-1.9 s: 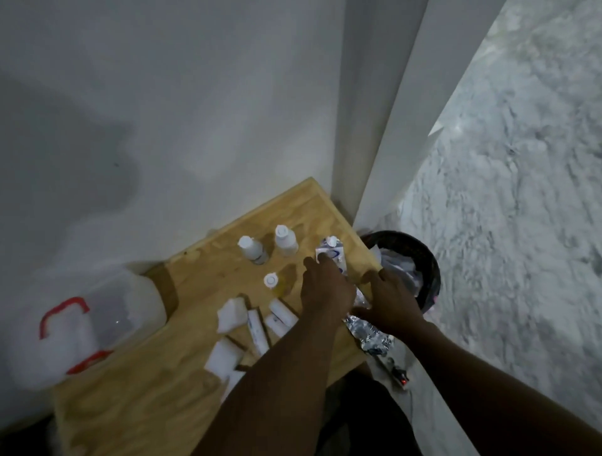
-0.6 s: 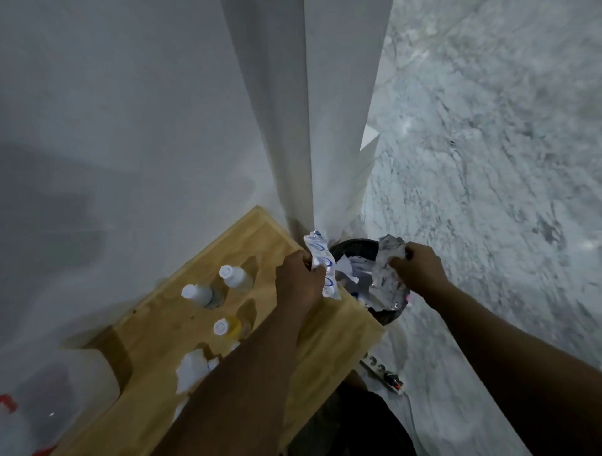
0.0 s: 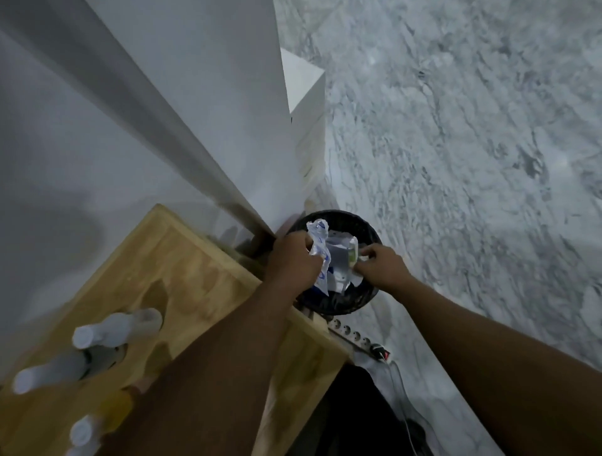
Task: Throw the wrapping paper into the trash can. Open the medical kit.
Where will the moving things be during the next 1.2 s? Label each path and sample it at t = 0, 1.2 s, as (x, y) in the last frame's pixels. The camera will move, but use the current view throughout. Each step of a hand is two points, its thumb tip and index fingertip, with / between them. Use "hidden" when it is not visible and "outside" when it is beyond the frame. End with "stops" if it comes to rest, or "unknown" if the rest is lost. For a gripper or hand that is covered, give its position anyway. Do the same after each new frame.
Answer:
left hand: (317, 254)/(309, 259) (267, 251)/(248, 226)
right hand: (354, 264)/(360, 256) (290, 220)/(303, 216)

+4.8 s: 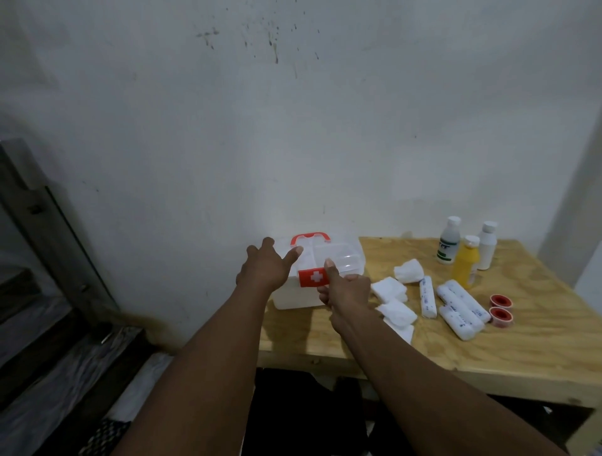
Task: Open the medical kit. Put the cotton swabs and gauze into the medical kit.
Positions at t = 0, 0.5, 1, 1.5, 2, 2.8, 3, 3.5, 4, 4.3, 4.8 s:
plastic first aid box with red handle: (315, 274) (313, 273) (318, 270) (321, 275) (324, 284) (322, 278) (324, 270) (325, 262) (326, 261) (328, 263) (330, 265)
left hand: (300, 247)/(271, 240) (283, 239)/(268, 233) (282, 207)/(264, 206) (268, 199)/(269, 213) (279, 229)/(272, 232) (274, 260)/(275, 272) (275, 251)/(278, 264) (280, 243)/(280, 254) (280, 242)/(279, 255) (281, 244)/(281, 256) (283, 255)/(281, 254)
right hand: (329, 260)/(342, 273) (335, 255)/(341, 256) (328, 185)/(329, 187) (343, 185)/(345, 189) (339, 229)/(345, 229) (372, 255)/(368, 258) (372, 247)/(366, 251) (365, 239)/(367, 244) (366, 240)/(370, 248) (394, 248)/(402, 256) (450, 318)/(457, 307)

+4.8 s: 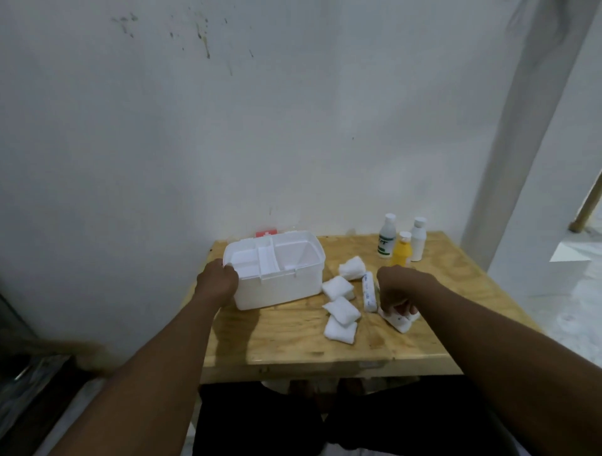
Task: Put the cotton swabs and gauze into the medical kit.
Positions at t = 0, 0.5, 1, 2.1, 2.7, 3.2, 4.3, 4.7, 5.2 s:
short wrapped gauze roll: (396, 320) (382, 290) (268, 249) hidden (270, 262) (271, 262) (268, 261) stops
white gauze pad: (338, 289) (338, 289) (338, 289) (338, 289) (338, 289) (338, 289) (338, 289) (338, 289) (340, 266)
left hand: (227, 263)/(225, 261) (227, 262)/(225, 262) (230, 260)/(224, 262) (228, 259)/(226, 260) (226, 261)/(225, 259) (226, 261)/(226, 260) (280, 259)/(278, 250) (341, 290)/(345, 277) (343, 291)/(340, 286)
right hand: (388, 311)/(393, 300) (378, 282)/(384, 277) (267, 244)/(271, 243) (263, 261)/(266, 259) (267, 263)/(266, 257) (267, 266)/(262, 267) (349, 254)/(347, 255) (366, 267)/(364, 256) (361, 267)/(363, 261)

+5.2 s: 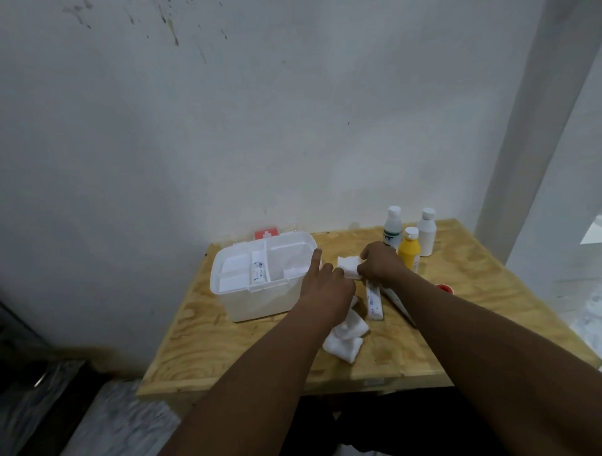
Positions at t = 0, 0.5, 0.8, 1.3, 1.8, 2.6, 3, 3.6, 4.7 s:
white gauze pad: (350, 266) (349, 245) (310, 211) (226, 274) (224, 280) (228, 278) stops
white gauze pad: (342, 271) (338, 246) (252, 215) (203, 246) (222, 255) (228, 259) stops
white gauze pad: (353, 325) (353, 325) (353, 325) (353, 325) (353, 325) (353, 325) (353, 325) (348, 322) (274, 228)
white gauze pad: (342, 347) (342, 347) (342, 347) (342, 347) (342, 347) (342, 347) (342, 347) (342, 346) (224, 239)
left hand: (344, 297)/(341, 291) (342, 252)/(338, 241) (252, 216)/(253, 209) (206, 244)/(199, 246) (229, 248)/(226, 250) (232, 244)/(226, 237) (279, 236)/(282, 230) (327, 336)/(314, 336) (212, 238)/(216, 234)
right hand: (364, 267)/(366, 260) (359, 230)/(356, 242) (319, 209)/(315, 214) (237, 269)/(238, 274) (236, 277)/(230, 279) (247, 258)/(244, 254) (346, 242)/(344, 243) (352, 320)/(350, 304) (276, 232)/(284, 219)

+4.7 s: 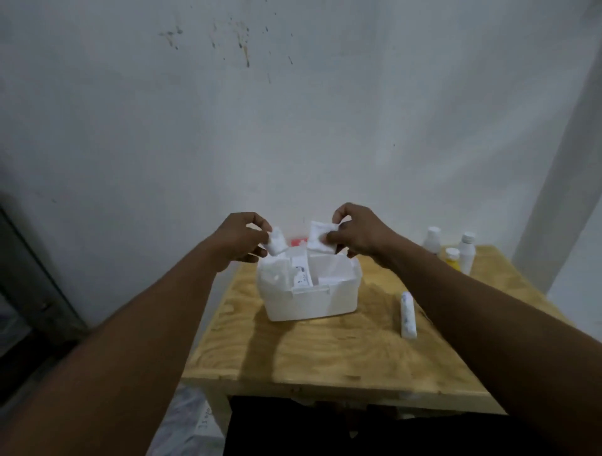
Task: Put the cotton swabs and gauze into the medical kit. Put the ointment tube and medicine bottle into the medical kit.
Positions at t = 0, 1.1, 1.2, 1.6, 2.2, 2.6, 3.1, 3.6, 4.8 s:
white gauze pad: (323, 236) (268, 280) (268, 282) (266, 282) (272, 275) stops
white gauze pad: (276, 242) (274, 256) stops
long wrapped gauze roll: (408, 315) (408, 315) (408, 315) (408, 315) (408, 315) (408, 315) (410, 308) (380, 236) (323, 273)
long wrapped gauze roll: (442, 324) (442, 324) (442, 324) (442, 324) (442, 324) (442, 324) (441, 326) (424, 269) (335, 275)
left hand: (265, 240)/(268, 236) (274, 254)/(273, 251) (277, 256)/(278, 256) (273, 262)/(275, 262) (310, 223)/(313, 223) (411, 282)/(406, 284) (414, 320)/(398, 315) (395, 250)/(379, 235) (329, 280)/(326, 272)
right hand: (325, 240)/(333, 228) (271, 268)/(268, 268) (271, 271)/(267, 268) (274, 274)/(270, 277) (346, 226)/(339, 234) (434, 283)/(436, 289) (425, 313)/(446, 313) (415, 265)/(431, 270) (337, 274)/(337, 270)

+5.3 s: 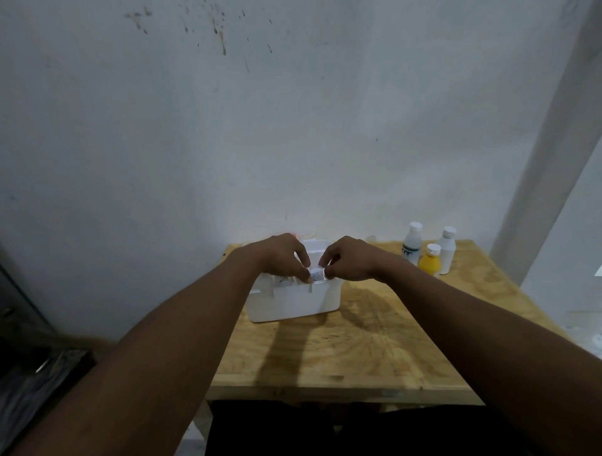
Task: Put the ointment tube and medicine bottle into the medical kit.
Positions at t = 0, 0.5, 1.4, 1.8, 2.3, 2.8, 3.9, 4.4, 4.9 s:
red and white tape roll: hidden hidden (469, 325) (465, 324) (374, 226) (276, 227) (282, 248) (281, 252) hidden
red and white tape roll: hidden hidden hidden (474, 312) (418, 267) (288, 246) (280, 262) (280, 262) hidden
left hand: (312, 279)/(308, 266) (339, 272)/(331, 258) (473, 334)/(469, 325) (471, 330)/(457, 319) (382, 228)/(372, 227) (280, 227)/(275, 225) (282, 249)/(282, 243) (282, 250)/(277, 253) (328, 234)/(328, 236)
right hand: (325, 270)/(320, 265) (360, 258)/(354, 251) (488, 312)/(468, 309) (472, 318)/(463, 310) (420, 272)/(427, 272) (287, 250)/(290, 244) (304, 246)/(299, 249) (304, 250)/(300, 252) (374, 219)/(367, 220)

